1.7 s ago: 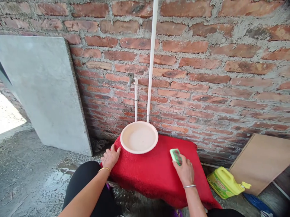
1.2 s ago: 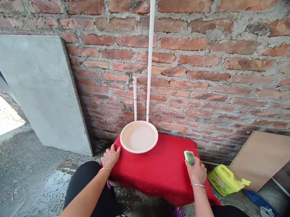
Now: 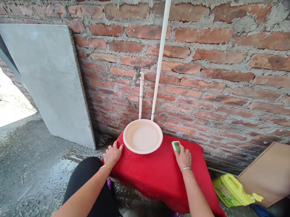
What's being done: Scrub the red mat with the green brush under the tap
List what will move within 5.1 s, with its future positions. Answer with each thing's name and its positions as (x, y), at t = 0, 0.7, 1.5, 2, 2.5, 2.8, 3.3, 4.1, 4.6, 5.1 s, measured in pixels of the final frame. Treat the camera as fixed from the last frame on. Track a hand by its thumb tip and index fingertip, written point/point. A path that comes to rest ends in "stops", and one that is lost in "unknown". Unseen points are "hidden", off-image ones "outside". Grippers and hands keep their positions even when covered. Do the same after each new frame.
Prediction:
green scrub brush: (177, 148) (179, 160) (196, 162) (165, 162) (171, 160) (166, 160) (162, 159) (164, 142) (164, 138) (210, 160)
right hand: (177, 150)/(181, 146) (179, 164)/(182, 158) (196, 164)/(201, 161) (166, 166)/(166, 157) (172, 165)/(174, 158) (168, 166)/(168, 159) (163, 163)/(164, 157) (164, 145)/(165, 142) (164, 141)/(165, 138) (210, 160)/(215, 159)

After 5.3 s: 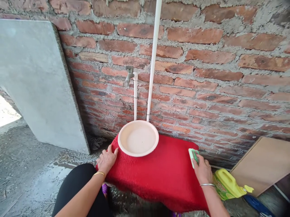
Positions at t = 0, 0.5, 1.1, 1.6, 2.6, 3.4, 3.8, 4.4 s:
green scrub brush: (194, 157) (199, 163) (195, 162) (159, 165) (170, 167) (180, 172) (166, 169) (199, 173)
right hand: (195, 159)/(197, 156) (200, 165)/(202, 162) (196, 165)/(198, 161) (161, 170)/(160, 164) (172, 172)/(172, 166) (180, 177)/(182, 172) (166, 175)/(167, 169) (198, 173)/(203, 171)

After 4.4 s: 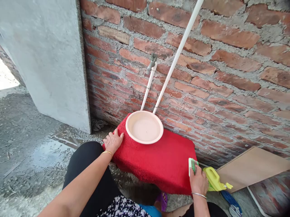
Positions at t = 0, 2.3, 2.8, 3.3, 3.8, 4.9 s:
green scrub brush: (193, 166) hidden hidden (172, 136) (182, 138) (205, 161)

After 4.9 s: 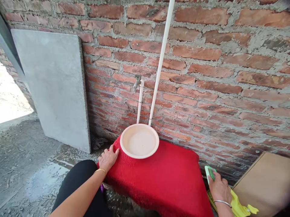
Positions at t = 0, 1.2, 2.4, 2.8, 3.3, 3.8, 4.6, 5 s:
green scrub brush: (210, 174) (169, 169) (187, 174) (182, 168) (180, 165) (157, 170) (169, 165) (178, 162)
right hand: (211, 173)/(209, 169) (170, 174)/(169, 168) (188, 180)/(188, 173) (183, 172)/(183, 168) (181, 171)/(180, 166) (160, 176)/(158, 170) (171, 172)/(170, 166) (178, 165)/(178, 160)

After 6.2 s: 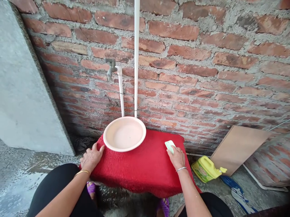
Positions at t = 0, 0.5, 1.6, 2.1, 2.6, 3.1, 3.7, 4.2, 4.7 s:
green scrub brush: (171, 147) (183, 151) (148, 151) (154, 152) (191, 153) (163, 151) (145, 151) (154, 146) (171, 142)
right hand: (168, 151)/(170, 146) (180, 151)/(183, 149) (148, 157)/(148, 149) (155, 158)/(156, 151) (184, 154)/(189, 152) (162, 157)/(163, 151) (145, 155)/(147, 149) (153, 149)/(155, 145) (164, 143)/(168, 142)

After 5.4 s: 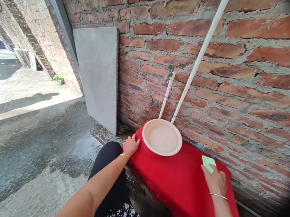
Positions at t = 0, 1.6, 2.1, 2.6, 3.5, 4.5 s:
green scrub brush: (209, 164) hidden hidden (184, 143) (200, 161) (170, 165)
right hand: (203, 164)/(208, 165) (131, 141)/(136, 130) unknown

